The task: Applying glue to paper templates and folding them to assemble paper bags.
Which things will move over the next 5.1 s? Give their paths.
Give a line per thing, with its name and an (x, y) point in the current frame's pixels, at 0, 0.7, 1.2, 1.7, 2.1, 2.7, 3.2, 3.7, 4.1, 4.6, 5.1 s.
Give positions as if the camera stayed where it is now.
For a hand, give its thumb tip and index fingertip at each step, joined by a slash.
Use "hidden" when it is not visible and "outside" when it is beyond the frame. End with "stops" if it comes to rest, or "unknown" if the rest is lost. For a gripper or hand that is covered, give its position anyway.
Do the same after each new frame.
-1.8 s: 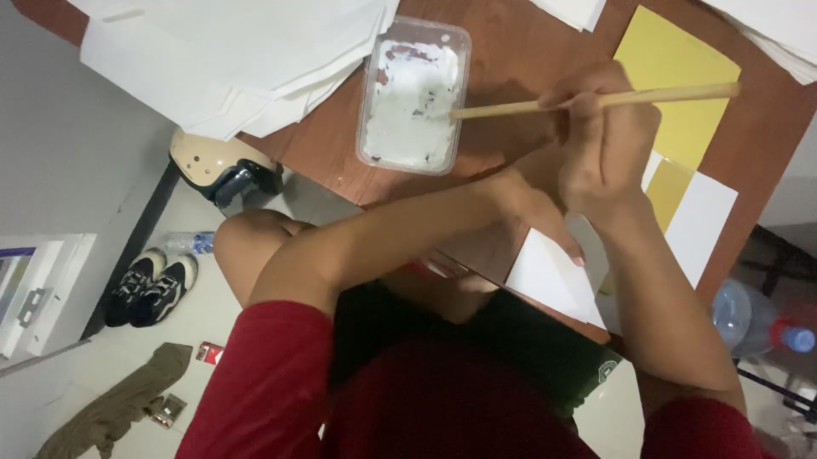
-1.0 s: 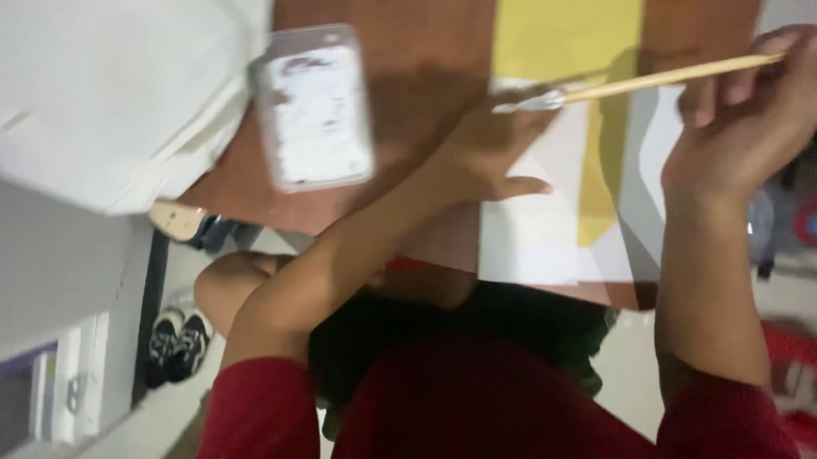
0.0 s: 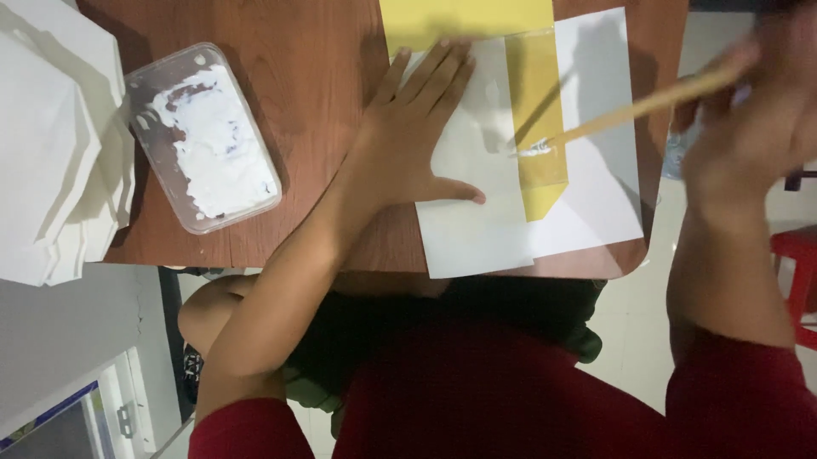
wooden glue brush: (632, 111) (643, 40) (642, 107) (606, 67) (613, 36) (647, 97) (645, 88) (633, 111) (599, 80) (652, 60) (652, 112)
right hand: (774, 58)/(747, 40) (746, 43)/(690, 3) (719, 90)/(674, 85) outside outside (703, 92)/(674, 76) (684, 76)/(656, 75) (772, 25)/(703, 52) outside/(650, 10) (738, 83)/(694, 48) (724, 98)/(684, 92)

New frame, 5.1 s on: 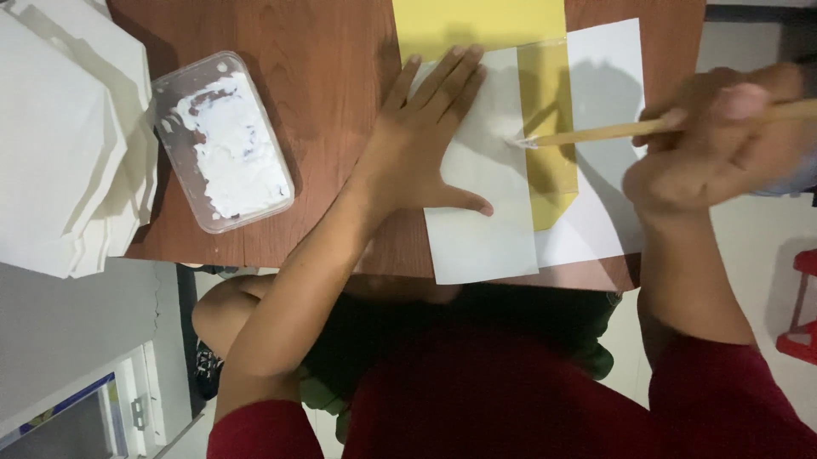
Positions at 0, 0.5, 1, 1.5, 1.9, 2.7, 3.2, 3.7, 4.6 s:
wooden glue brush: (664, 125) (688, 113) (730, 62) (769, 77) (677, 138) outside (763, 320) (621, 288) (651, 263)
white paper bag template: (526, 156) (527, 154) (532, 145) (530, 152) (528, 153) (532, 155) (515, 153) (518, 153) (511, 142)
left hand: (490, 213)/(480, 64) (485, 211)/(481, 64) (491, 208)/(483, 57) (494, 210)/(482, 63) (490, 210)/(486, 70) (483, 201)/(460, 120) (481, 195)/(455, 117) (472, 184)/(460, 124) (487, 189)/(461, 111)
right hand: (739, 112)/(699, 104) (719, 85)/(681, 105) (713, 52)/(680, 44) (743, 68)/(696, 75) (661, 127)/(626, 154) outside outside/(809, 318) (629, 291)/(615, 269) (671, 280)/(646, 254)

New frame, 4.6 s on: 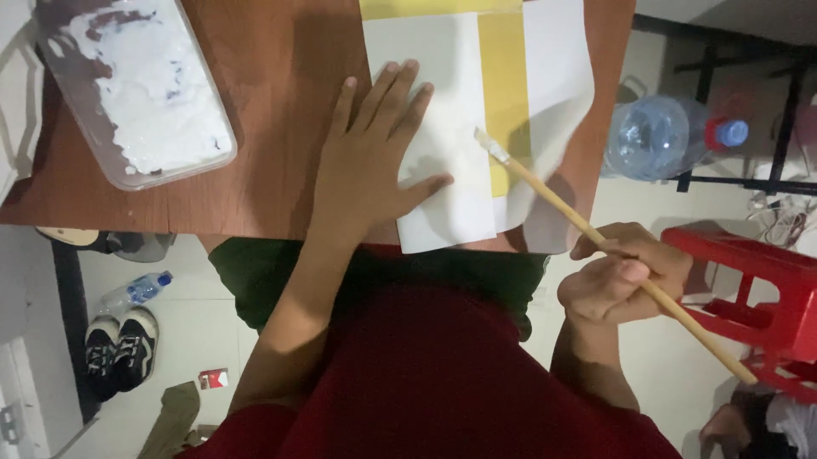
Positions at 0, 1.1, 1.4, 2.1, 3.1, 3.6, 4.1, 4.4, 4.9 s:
wooden glue brush: (613, 252) (620, 254) (642, 280) (606, 235) (255, 182) (280, 180) (396, 138) (588, 187) (646, 272)
white paper bag template: (479, 125) (477, 123) (478, 119) (465, 122) (460, 110) (446, 87) (465, 107) (469, 140) (472, 128)
left hand: (449, 173)/(429, 85) (453, 171)/(428, 84) (452, 171)/(429, 83) (448, 173)/(426, 85) (398, 135)/(420, 106) (378, 131)/(384, 110) (461, 189)/(431, 96) (450, 189)/(430, 99) (470, 185)/(450, 84)
right hand: (638, 268)/(604, 244) (642, 254)/(651, 245) (662, 274)/(664, 266) (631, 239)/(623, 224) (241, 185)/(243, 168) (272, 171)/(280, 154) (470, 156)/(452, 138) (685, 230)/(654, 202) (662, 284)/(639, 256)

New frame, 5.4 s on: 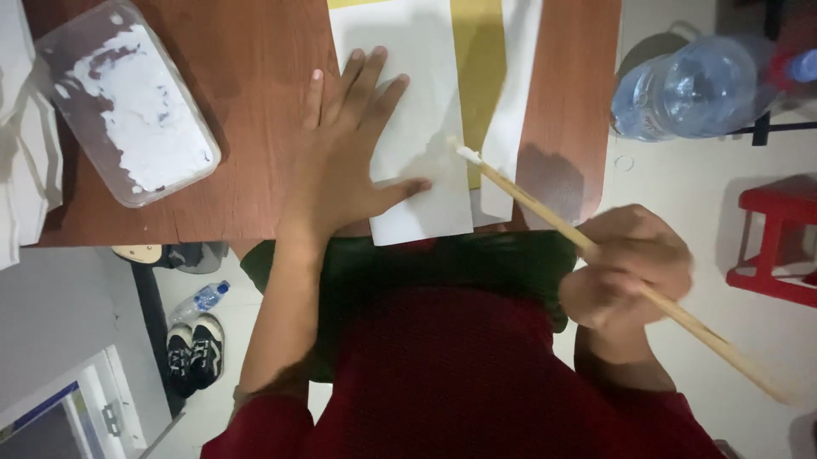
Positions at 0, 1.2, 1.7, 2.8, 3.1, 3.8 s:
wooden glue brush: (619, 269) (636, 253) (609, 307) (581, 315) (590, 353) (175, 162)
white paper bag template: (428, 117) (430, 119) (435, 125) (439, 127) (437, 133) (430, 105)
left hand: (429, 181)/(403, 77) (436, 191)/(409, 118) (421, 175)/(408, 114) (429, 179)/(410, 118) (427, 179)/(407, 119) (326, 147)/(347, 112)
right hand: (618, 272)/(595, 251) (657, 246)/(651, 244) (594, 292)/(595, 282) (586, 314)/(573, 302) (585, 332)/(582, 328) (194, 176)/(184, 166)

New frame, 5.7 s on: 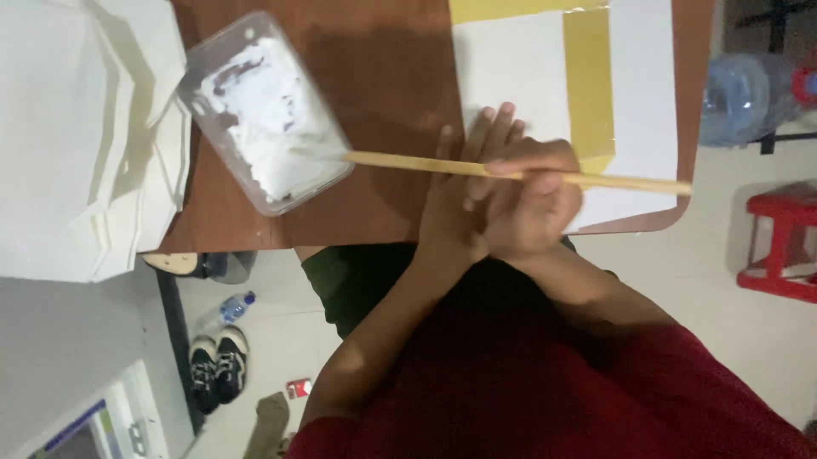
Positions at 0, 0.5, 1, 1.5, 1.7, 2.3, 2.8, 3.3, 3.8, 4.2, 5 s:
wooden glue brush: (492, 171) (725, 294) (738, 321) (737, 324) (726, 311) (742, 312) (735, 346) (739, 344) (635, 150) (345, 40) (306, 44)
white paper bag template: (562, 117) (592, 133) (599, 138) (597, 140) (587, 140) (564, 139) (567, 144) (567, 143) (578, 132) (552, 167) (585, 140)
left hand: (522, 171)/(521, 122) (544, 194)/(538, 129) (544, 196)/(539, 131) (543, 195)/(540, 131) (546, 195)/(540, 130) (551, 206)/(539, 130) (535, 188)/(543, 131) (535, 186)/(542, 130) (521, 177)/(523, 165) (505, 188)/(506, 187) (572, 154)/(555, 115)
right hand: (556, 183)/(511, 166) (773, 338)/(738, 289) (787, 357)/(737, 310) (784, 353)/(728, 308) (767, 333)/(710, 290) outside/(782, 320) (767, 362)/(715, 322) (790, 374)/(733, 331) (734, 156)/(725, 151) outside/(355, 21) (607, 227)/(635, 202)

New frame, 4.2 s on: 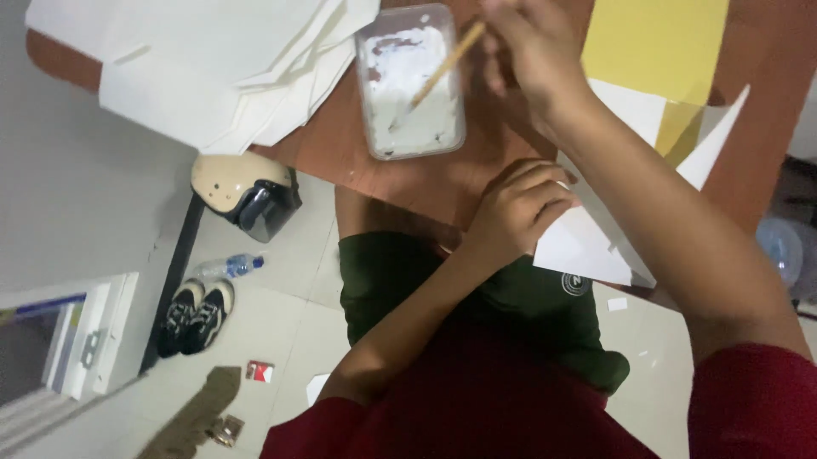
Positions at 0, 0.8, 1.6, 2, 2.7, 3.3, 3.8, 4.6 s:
wooden glue brush: (457, 54) (424, 51) stops
white paper bag template: (619, 191) (645, 184) (654, 186) (642, 183) (629, 187) (626, 187) (627, 183) (619, 187)
left hand: (571, 202)/(571, 202) (631, 193)/(622, 157) (606, 205)/(611, 157) (608, 210)/(615, 145) (609, 209)/(611, 146) (607, 209)/(609, 144) (615, 177)/(615, 131) (628, 127)/(651, 81)
right hand: (499, 7)/(483, 34) (649, 269)/(682, 248) (719, 287)/(738, 280) (639, 277)/(718, 232) (639, 279)/(632, 246) (632, 283)/(625, 252) (628, 285)/(623, 263) (625, 284)/(616, 267)

